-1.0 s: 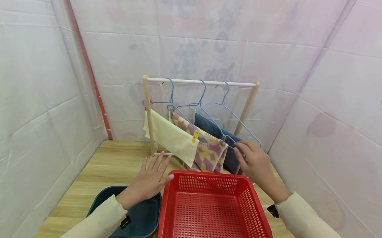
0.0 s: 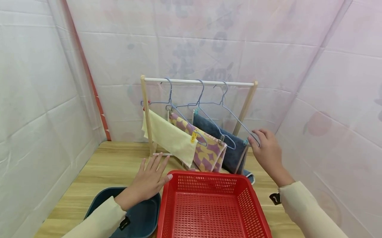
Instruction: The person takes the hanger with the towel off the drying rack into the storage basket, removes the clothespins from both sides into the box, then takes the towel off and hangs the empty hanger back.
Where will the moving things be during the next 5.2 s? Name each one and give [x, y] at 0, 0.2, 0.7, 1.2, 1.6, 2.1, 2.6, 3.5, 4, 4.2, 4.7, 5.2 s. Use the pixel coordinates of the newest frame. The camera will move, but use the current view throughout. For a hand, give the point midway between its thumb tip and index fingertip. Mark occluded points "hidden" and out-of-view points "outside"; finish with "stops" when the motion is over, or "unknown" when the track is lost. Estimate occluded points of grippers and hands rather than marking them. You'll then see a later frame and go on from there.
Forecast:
blue wire hanger: [222, 105] [222, 105] [222, 105] [222, 105] [222, 105] [222, 105] [225, 103] [235, 102] [240, 101] [242, 100] [248, 101] [265, 104]
dark blue towel: [226, 141] [226, 141] [226, 141] [226, 141] [226, 141] [226, 141] [229, 142] [236, 144] [239, 144] [240, 145] [243, 147] [249, 151]
teal clothespin: [196, 111] [196, 111] [196, 112] [196, 112] [196, 112] [196, 112] [198, 110] [203, 111] [207, 110] [208, 109] [212, 108] [224, 110]
teal clothespin: [247, 141] [246, 141] [246, 142] [246, 142] [247, 141] [248, 140] [252, 139] [264, 140] [268, 141] [270, 141] [277, 143] [293, 153]
right hand: [259, 135] [258, 137] [258, 142] [256, 142] [258, 143] [259, 141] [265, 136] [278, 139] [283, 139] [285, 138] [294, 141] [311, 151]

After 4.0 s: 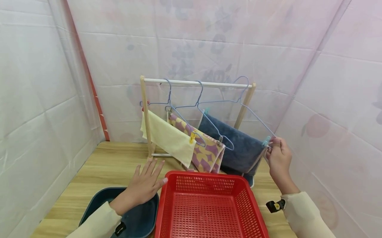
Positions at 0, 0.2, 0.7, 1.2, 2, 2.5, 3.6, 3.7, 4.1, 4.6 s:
blue wire hanger: [239, 102] [241, 102] [246, 103] [263, 106] [290, 112] [300, 122] [317, 145] [314, 146] [301, 150] [268, 147]
dark blue towel: [237, 145] [238, 146] [241, 148] [247, 152] [261, 161] [266, 168] [276, 181] [275, 183] [275, 189] [264, 192]
teal clothespin: [206, 111] [207, 110] [211, 109] [222, 111] [239, 114] [245, 122] [250, 143] [247, 145] [235, 155] [212, 160]
teal clothespin: [266, 142] [268, 142] [275, 144] [290, 154] [318, 168] [330, 182] [349, 209] [348, 209] [340, 208] [314, 198]
left hand: [170, 173] [171, 173] [171, 172] [172, 174] [178, 172] [189, 161] [205, 153] [206, 153] [203, 154] [200, 157]
right hand: [281, 140] [282, 139] [291, 142] [307, 152] [339, 166] [349, 181] [370, 210] unknown

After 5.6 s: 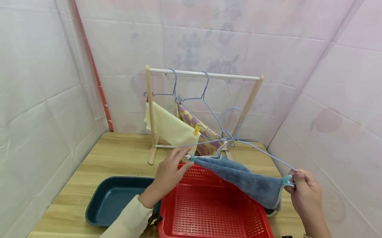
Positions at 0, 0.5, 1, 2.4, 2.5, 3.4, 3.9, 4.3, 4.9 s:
blue wire hanger: [236, 140] [226, 144] [221, 149] [216, 155] [216, 155] [218, 156] stops
dark blue towel: [246, 179] [237, 180] [232, 181] [231, 185] stops
teal clothespin: [191, 159] [185, 165] [180, 174] [180, 183] [179, 184] [170, 181] [145, 185] [133, 190] [133, 193]
teal clothespin: [288, 180] [278, 182] [271, 184] [268, 189] [268, 189] [269, 189] stops
left hand: [198, 158] [193, 167] [187, 178] [186, 184] [186, 184] [173, 179] [146, 184] [133, 190] [135, 195]
right hand: [304, 177] [293, 176] [285, 179] [281, 183] [280, 183] [280, 184] [280, 184] [283, 184] [284, 185]

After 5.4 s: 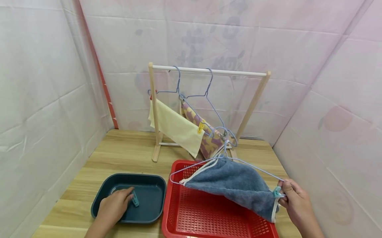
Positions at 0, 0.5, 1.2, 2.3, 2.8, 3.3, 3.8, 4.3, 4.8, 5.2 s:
dark blue towel: [237, 184] [237, 185] [236, 185] [251, 189] [224, 174] [222, 175] [223, 175] [221, 175] [219, 175] [216, 175]
teal clothespin: [278, 193] [277, 193] [277, 194] [274, 191] [273, 191] [275, 191] [273, 188] [272, 187] [268, 185] [265, 183]
left hand: [137, 196] [149, 185] [186, 173] [259, 191] [282, 199] [285, 199] [284, 195] [281, 196] [279, 191] [276, 187]

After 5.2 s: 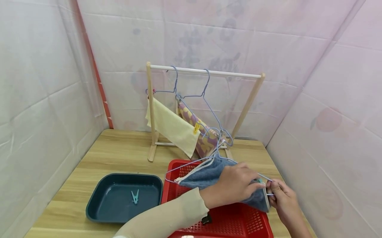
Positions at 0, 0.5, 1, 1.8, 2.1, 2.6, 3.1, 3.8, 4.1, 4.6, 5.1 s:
dark blue towel: [212, 175] [248, 195] [240, 188] [231, 185] stops
teal clothespin: [260, 182] [246, 177] [231, 171] [184, 170] [165, 171] [137, 178] [124, 189] [127, 194] [130, 203] stops
left hand: [270, 185] [265, 182] [238, 175] [188, 173] [166, 175] [139, 183] [129, 193] [130, 199] [139, 191] [196, 178] [218, 180]

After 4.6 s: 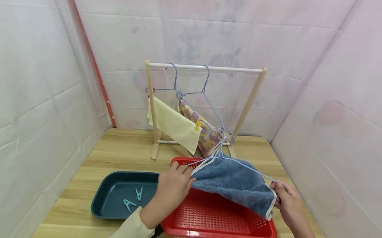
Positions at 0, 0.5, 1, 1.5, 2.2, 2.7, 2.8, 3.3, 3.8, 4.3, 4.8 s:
blue wire hanger: [221, 156] [222, 157] [221, 157] [222, 156] [223, 154] [228, 148] [228, 147] [234, 139] [236, 138] [235, 139] [232, 141]
dark blue towel: [233, 183] [235, 183] [237, 183] [238, 183] [235, 183] [231, 186] [230, 187] [228, 189] [231, 187] stops
left hand: [198, 177] [220, 178] [235, 186] [237, 197] [235, 209] [228, 220] [225, 223] outside [225, 208] [229, 171] [223, 177]
right hand: [282, 188] [282, 188] [282, 188] [282, 188] [284, 185] [286, 182] stops

